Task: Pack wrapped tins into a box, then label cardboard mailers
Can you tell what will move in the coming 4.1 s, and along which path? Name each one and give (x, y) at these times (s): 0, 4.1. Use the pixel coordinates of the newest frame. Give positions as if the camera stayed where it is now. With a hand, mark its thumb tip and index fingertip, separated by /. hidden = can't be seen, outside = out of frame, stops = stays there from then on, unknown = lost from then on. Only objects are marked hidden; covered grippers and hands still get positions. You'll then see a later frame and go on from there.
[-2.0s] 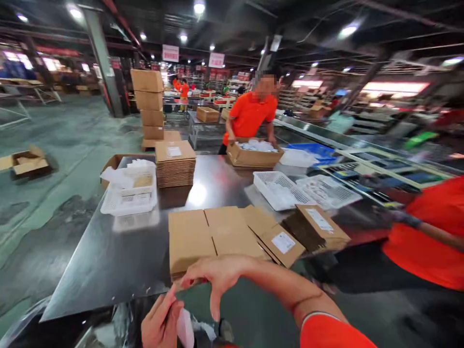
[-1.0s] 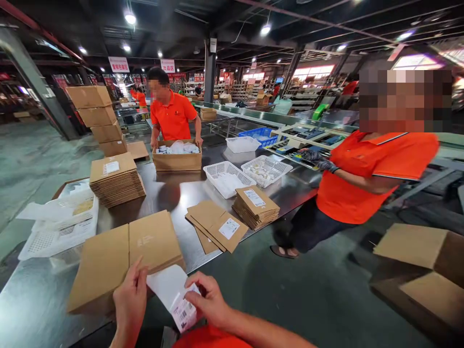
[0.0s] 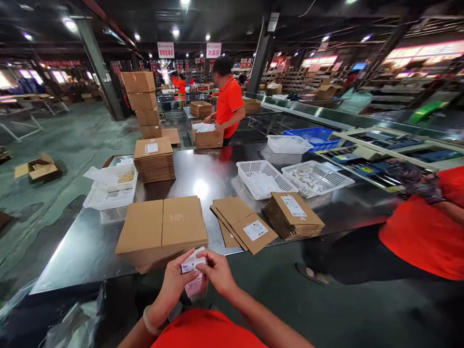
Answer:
strip of white shipping labels: (194, 274) (178, 267)
left hand: (201, 271)/(197, 252) (179, 253)/(172, 229)
right hand: (198, 266)/(196, 259) (201, 202)/(199, 198)

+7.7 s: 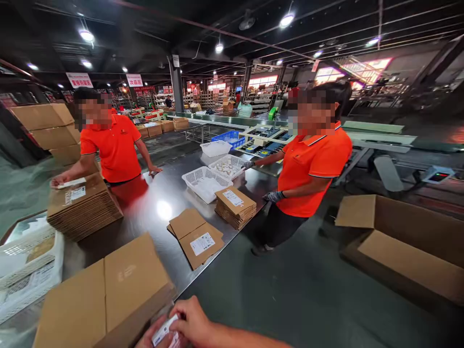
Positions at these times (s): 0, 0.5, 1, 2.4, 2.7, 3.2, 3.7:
strip of white shipping labels: (167, 333) (161, 332) (154, 342) hidden outside outside (154, 341)
flat brown cardboard mailer: (104, 295) (104, 295) (104, 295) (104, 295) (104, 295) (102, 288) (192, 234)
right hand: (171, 331)/(168, 324) (168, 330)/(170, 333) (162, 314)/(160, 320) (113, 286)/(121, 254) (153, 233)/(153, 233) (147, 256)/(150, 249) (197, 249)/(202, 240)

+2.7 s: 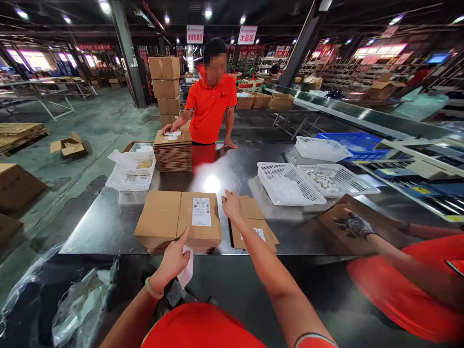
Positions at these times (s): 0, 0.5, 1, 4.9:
strip of white shipping labels: (186, 268) (186, 263) (199, 270) hidden
flat brown cardboard mailer: (179, 215) (179, 212) (258, 223) hidden
flat brown cardboard mailer: hidden hidden (178, 217) (258, 209)
left hand: (188, 253)/(187, 229) (190, 249)/(188, 229) (198, 271)/(198, 257) unknown
right hand: (219, 199)/(218, 198) (211, 213)/(214, 209) (254, 238)/(261, 234) (257, 225)/(264, 224)

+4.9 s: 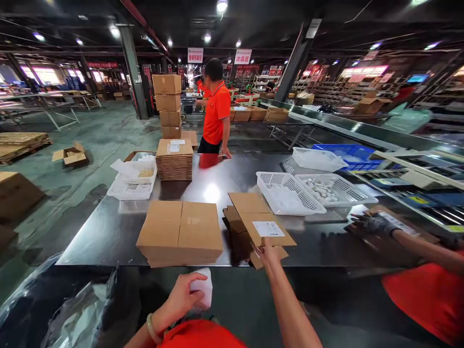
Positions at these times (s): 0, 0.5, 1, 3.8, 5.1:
strip of white shipping labels: hidden (191, 290) (198, 289) (202, 283) (201, 273)
flat brown cardboard mailer: (260, 218) (260, 229) (260, 229) hidden hidden
flat brown cardboard mailer: (181, 225) (181, 225) (181, 225) (263, 226) (251, 229)
right hand: (259, 235)/(265, 234) (199, 308)/(204, 302) (199, 276)/(201, 273) (272, 242)/(274, 240) (212, 262)/(206, 265)

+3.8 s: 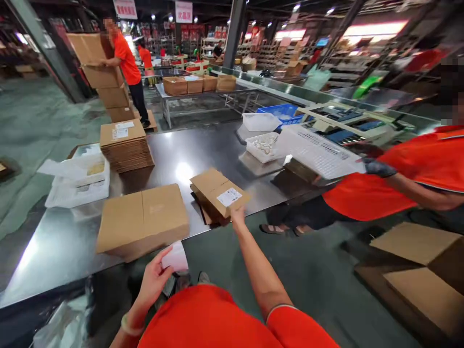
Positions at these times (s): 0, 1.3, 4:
strip of white shipping labels: (175, 258) (173, 250) (176, 271)
flat brown cardboard mailer: (220, 191) (209, 197) hidden
left hand: (175, 265)/(173, 251) (179, 247)/(175, 238) (160, 254)/(162, 250)
right hand: (230, 202)/(232, 200) (180, 237)/(176, 242) (177, 267)/(175, 255)

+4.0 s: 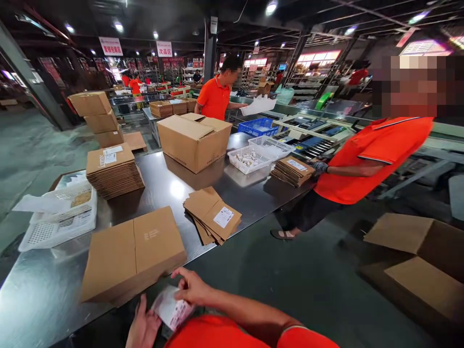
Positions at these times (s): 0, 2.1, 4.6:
strip of white shipping labels: (173, 307) (181, 285) (171, 292)
right hand: (174, 302)/(171, 286) (184, 257)/(184, 259) (187, 273)/(186, 264)

